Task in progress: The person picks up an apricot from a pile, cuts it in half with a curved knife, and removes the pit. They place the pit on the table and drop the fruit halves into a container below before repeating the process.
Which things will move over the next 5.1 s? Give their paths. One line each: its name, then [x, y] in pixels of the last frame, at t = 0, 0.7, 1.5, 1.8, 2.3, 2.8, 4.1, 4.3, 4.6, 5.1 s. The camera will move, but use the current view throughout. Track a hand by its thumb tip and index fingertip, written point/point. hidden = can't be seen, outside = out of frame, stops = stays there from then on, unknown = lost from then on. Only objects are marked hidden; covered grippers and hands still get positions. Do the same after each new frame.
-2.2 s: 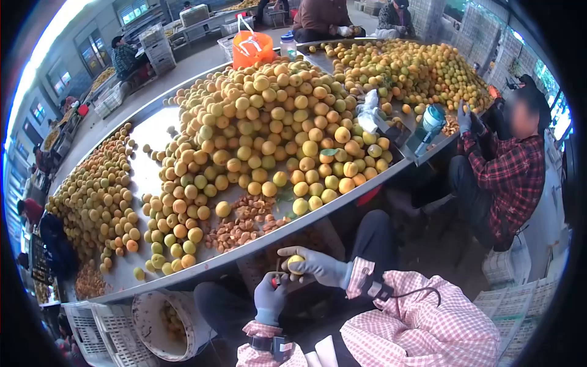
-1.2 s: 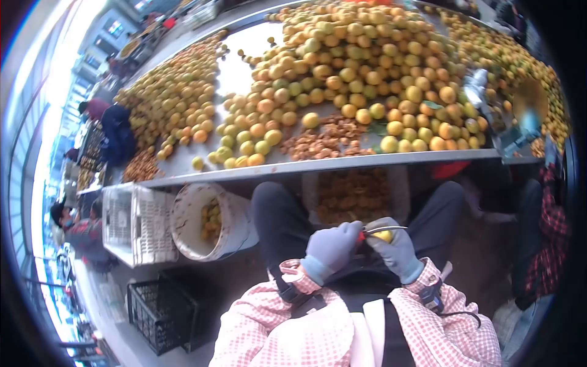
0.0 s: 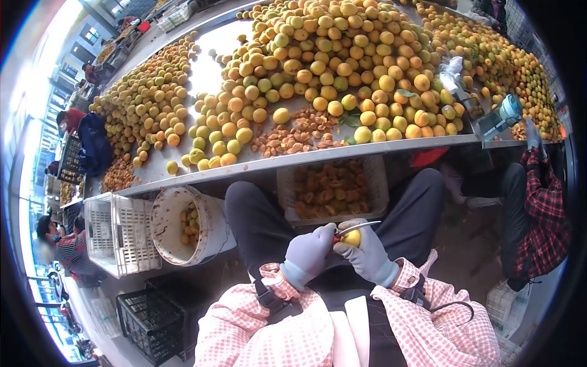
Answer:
curved knife with red handle: [343, 232] [312, 200] [342, 233] [341, 234] [343, 221] [341, 221] [334, 212] [337, 207] [337, 207] [316, 206]
yellow apricot: [351, 239] [371, 214] [368, 228] [366, 228] [364, 214] [363, 211] [349, 202] [349, 200] [346, 200] [357, 194]
left hand: [337, 248]/[332, 227] [326, 217]/[324, 204] [334, 244]/[331, 230] [331, 247]/[328, 234] [341, 234]/[334, 227] [339, 235]/[331, 227] [333, 226]/[324, 218] [336, 222]/[327, 215] [338, 224]/[328, 218] [329, 222]/[326, 214]
right hand: [334, 251]/[343, 230] [362, 221]/[364, 199] [352, 245]/[360, 217] [353, 240]/[358, 214] [353, 227]/[355, 199] [373, 222]/[357, 194] [357, 208]/[348, 188] [360, 202]/[344, 191] [356, 203]/[341, 190] [364, 192]/[355, 185]

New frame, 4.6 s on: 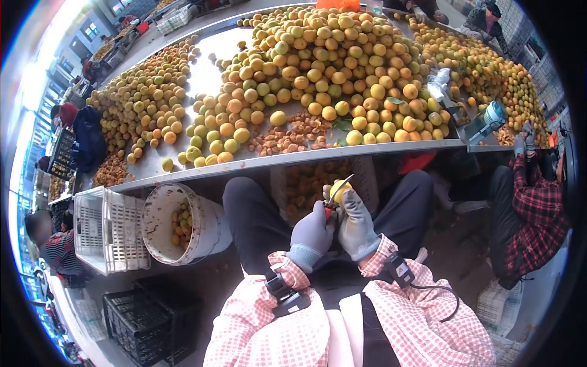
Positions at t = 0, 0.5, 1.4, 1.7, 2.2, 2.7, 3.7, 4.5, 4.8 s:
curved knife with red handle: [331, 202] [313, 200] [345, 216] [335, 200] [339, 200] [332, 191] [316, 190] [294, 193] [293, 198]
yellow apricot: [341, 192] [350, 189] [351, 226] [354, 219] [353, 205] [351, 207] [358, 210] [344, 240] [344, 239]
left hand: [333, 218]/[323, 212] [324, 215]/[321, 207] [360, 236]/[353, 201] [348, 208]/[352, 188] [359, 208]/[351, 189] [348, 191]/[359, 191] [335, 193]/[335, 181] [299, 183]/[320, 169] [306, 193]/[327, 189]
right hand: [351, 194]/[336, 184] [357, 186]/[349, 181] [351, 209]/[344, 207] [374, 199]/[358, 203] [362, 180]/[347, 194] [357, 196]/[360, 196] [351, 216]/[347, 203] [333, 247]/[331, 234] [334, 249]/[330, 232]

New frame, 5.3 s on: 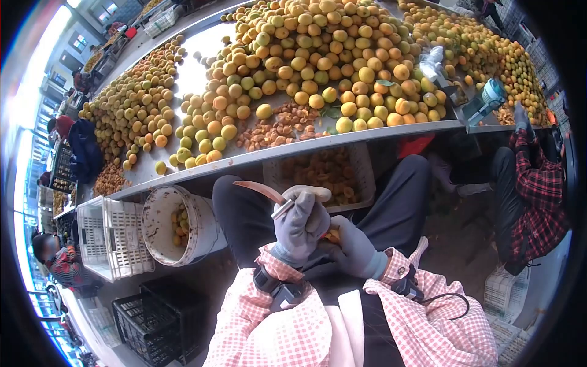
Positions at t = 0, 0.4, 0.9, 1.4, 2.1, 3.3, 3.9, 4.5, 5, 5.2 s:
curved knife with red handle: [283, 203] [281, 190] [298, 199] [233, 176] [245, 173] [286, 176] [325, 214] [331, 225] [334, 221] [335, 217]
yellow apricot: [333, 236] [335, 228] [327, 201] [318, 176] hidden hidden hidden hidden hidden hidden
yellow-orange apricot: [316, 101] [316, 101] [316, 101] [316, 101] [316, 101] [322, 149] [345, 202] [352, 222] [347, 227] [347, 224]
left hand: [303, 194]/[322, 195] [296, 178]/[318, 179] [322, 182]/[331, 187] [240, 164]/[261, 161] [254, 164]/[267, 167] [301, 174]/[301, 173] [331, 234]/[336, 216] [334, 242]/[331, 217] [332, 234]/[329, 212] [338, 233]/[332, 207]
right hand: [321, 247]/[323, 225] [320, 240]/[323, 219] [312, 239]/[311, 223] [322, 152]/[306, 165] [291, 109]/[296, 103] [326, 151]/[315, 134] [332, 209]/[331, 195] [337, 245]/[339, 213] [330, 246]/[334, 219] [327, 238]/[337, 211]

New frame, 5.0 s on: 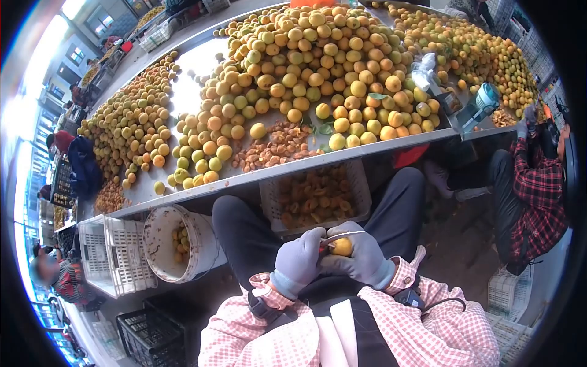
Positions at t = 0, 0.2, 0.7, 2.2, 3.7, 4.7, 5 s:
curved knife with red handle: [328, 240] [329, 237] [325, 229] [326, 244] [325, 233] [323, 222] [325, 220]
yellow-orange apricot: [340, 247] [340, 244] [339, 236] [350, 233] [345, 221] [338, 207] [340, 203]
left hand: [327, 253]/[323, 232] [333, 252]/[325, 227] [336, 256]/[328, 211] [323, 250]/[317, 235] [327, 247]/[316, 237] [323, 237]/[313, 228] [323, 234]/[314, 226]
right hand: [324, 266]/[327, 239] [320, 259]/[330, 232] [332, 244]/[337, 226] [345, 245]/[346, 219] [336, 236]/[333, 210] [344, 216]/[334, 192] [338, 216]/[333, 196]

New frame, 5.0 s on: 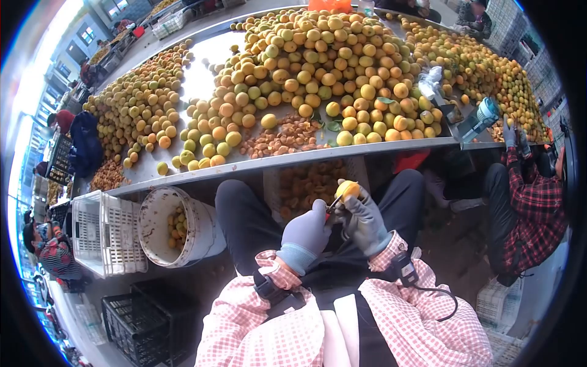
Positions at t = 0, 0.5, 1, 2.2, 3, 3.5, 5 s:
curved knife with red handle: [331, 207] [319, 216] [330, 210] [343, 228] [328, 203] [296, 179] [307, 193]
yellow-orange apricot: [348, 191] [353, 186] [350, 217] [347, 228] [346, 222] [348, 206] [336, 241]
left hand: [327, 221]/[320, 212] [319, 225]/[312, 219] [346, 231]/[335, 202] [360, 243]/[353, 209] [343, 204]/[345, 194] [297, 180]/[325, 186] [297, 184]/[323, 186]
right hand: [346, 201]/[341, 184] [364, 181]/[349, 182] [354, 199]/[339, 207] [338, 221]/[337, 213] [340, 205]/[349, 197] [351, 182]/[341, 197] [326, 242]/[321, 237]

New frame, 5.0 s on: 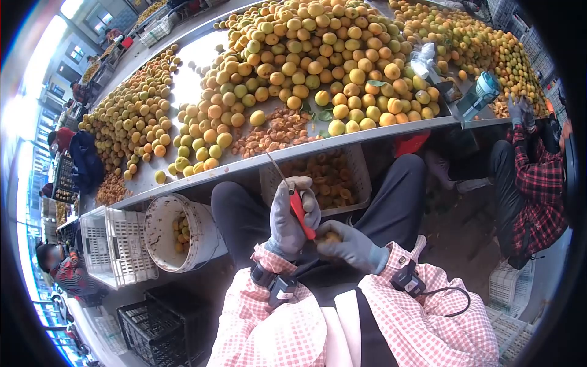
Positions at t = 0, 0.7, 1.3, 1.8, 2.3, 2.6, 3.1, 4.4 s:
curved knife with red handle: [292, 194] [288, 189] [303, 198] [297, 204] [303, 209] [283, 205] [276, 200] [279, 189]
yellow-orange apricot: [330, 239] [327, 246] [328, 248] [329, 250] [326, 251] [327, 250] [329, 247] hidden
left hand: [280, 185]/[309, 184] [266, 183]/[305, 184] [276, 193]/[315, 190] [268, 204]/[315, 203] [291, 220]/[326, 198] [278, 215]/[304, 192] [274, 198]/[295, 202] [276, 181]/[295, 187]
right hand: [319, 241]/[315, 235] [316, 255]/[316, 237] [314, 254]/[313, 244] [317, 253]/[311, 244] [313, 262]/[309, 244] [314, 262]/[311, 247] [313, 259]/[316, 240] [309, 246]/[306, 232]

